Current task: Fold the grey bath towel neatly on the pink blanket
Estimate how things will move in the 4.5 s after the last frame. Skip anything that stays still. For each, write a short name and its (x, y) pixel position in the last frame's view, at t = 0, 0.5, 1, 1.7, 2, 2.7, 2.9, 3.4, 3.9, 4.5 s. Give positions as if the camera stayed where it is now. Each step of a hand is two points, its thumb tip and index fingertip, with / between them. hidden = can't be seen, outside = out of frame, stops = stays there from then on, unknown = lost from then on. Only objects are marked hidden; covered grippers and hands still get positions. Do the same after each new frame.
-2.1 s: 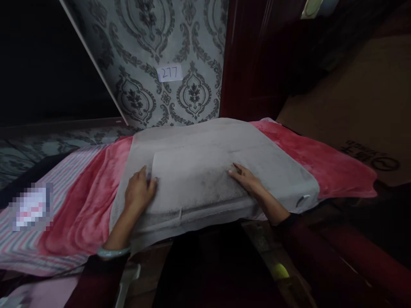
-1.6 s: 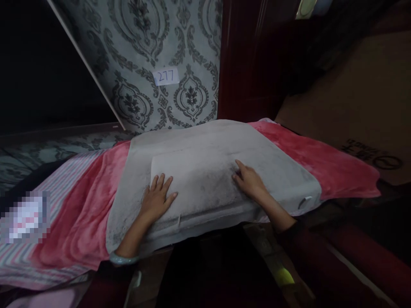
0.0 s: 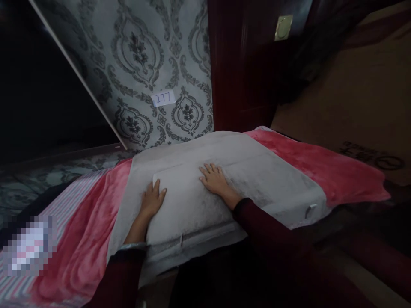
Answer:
left hand: (164, 189)/(158, 180) (154, 198)/(147, 191) (161, 200)/(160, 204) stops
right hand: (200, 178)/(199, 168) (227, 173)/(227, 167) (221, 176)/(223, 178) (221, 175)/(223, 175) (222, 174)/(224, 179) stops

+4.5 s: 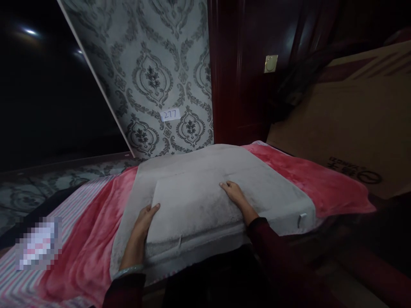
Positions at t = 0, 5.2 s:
small folded grey towel: (193, 205) (190, 196)
left hand: (161, 204)/(162, 206) (167, 167)/(165, 167)

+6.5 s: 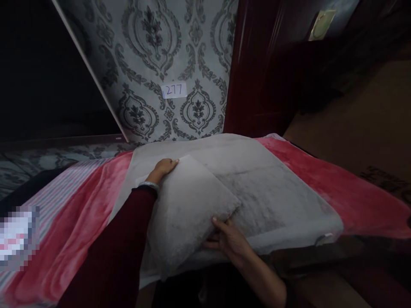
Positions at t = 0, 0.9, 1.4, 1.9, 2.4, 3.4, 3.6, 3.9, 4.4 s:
small folded grey towel: (189, 210) (197, 206) (200, 202) (201, 199) (201, 196) (184, 211) stops
left hand: (178, 161)/(173, 167) (189, 153)/(183, 158) (191, 154)/(186, 159) (191, 155)/(187, 159) (190, 154)/(187, 159) (190, 167)/(185, 158) (180, 185)/(178, 174) (172, 188)/(170, 178) (143, 223)/(149, 216)
right hand: (212, 216)/(212, 209) (232, 199)/(231, 196) (234, 211)/(224, 187) (240, 209)/(230, 206) (234, 195)/(225, 191) (205, 213)/(197, 197) (205, 213)/(198, 196) (205, 212)/(199, 195) (223, 188)/(221, 178)

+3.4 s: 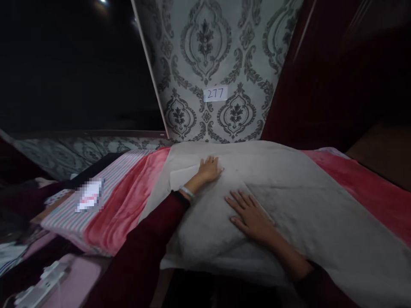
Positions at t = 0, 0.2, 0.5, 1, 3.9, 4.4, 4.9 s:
small folded grey towel: (212, 210) (212, 210) (212, 210) (214, 209) (210, 212) (212, 219) (212, 218)
left hand: (220, 168)/(216, 159) (208, 183)/(207, 172) (200, 185)/(199, 174) (173, 210)/(178, 205) (182, 189)/(182, 181) (182, 211)/(180, 197) (183, 220)/(172, 196)
right hand: (230, 218)/(224, 199) (230, 217)/(225, 199) (231, 216)/(226, 198) (253, 197)/(252, 185) (245, 198)/(243, 195) (265, 238)/(258, 210) (273, 251)/(256, 227)

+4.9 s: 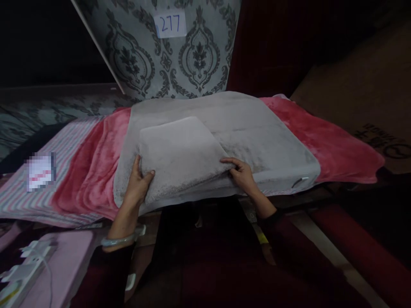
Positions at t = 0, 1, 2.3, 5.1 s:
small folded grey towel: (180, 157) (181, 156) (182, 157) (195, 147)
left hand: (157, 170)/(141, 155) (211, 176)/(213, 171) (178, 193)/(184, 181) (164, 142)/(166, 140)
right hand: (231, 173)/(219, 162) (228, 170)/(220, 154) (229, 170)/(222, 155) (224, 140)/(218, 139)

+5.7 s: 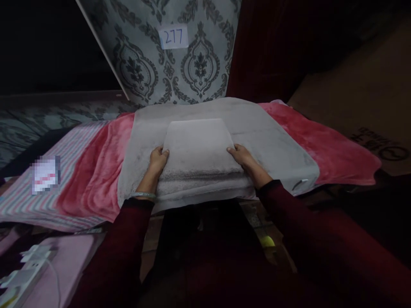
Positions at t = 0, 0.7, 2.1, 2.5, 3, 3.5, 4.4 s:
left hand: (169, 151)/(168, 147) (204, 172)/(213, 166) (183, 175)/(193, 166) (184, 179)/(187, 173) (185, 178)/(188, 171) (181, 179)/(187, 179) (182, 181)/(184, 176)
right hand: (226, 149)/(225, 149) (229, 154)/(226, 152) (224, 174)/(213, 167) (203, 170)/(192, 166) (205, 167)/(194, 160) (205, 172)/(193, 165) (201, 175)/(192, 165)

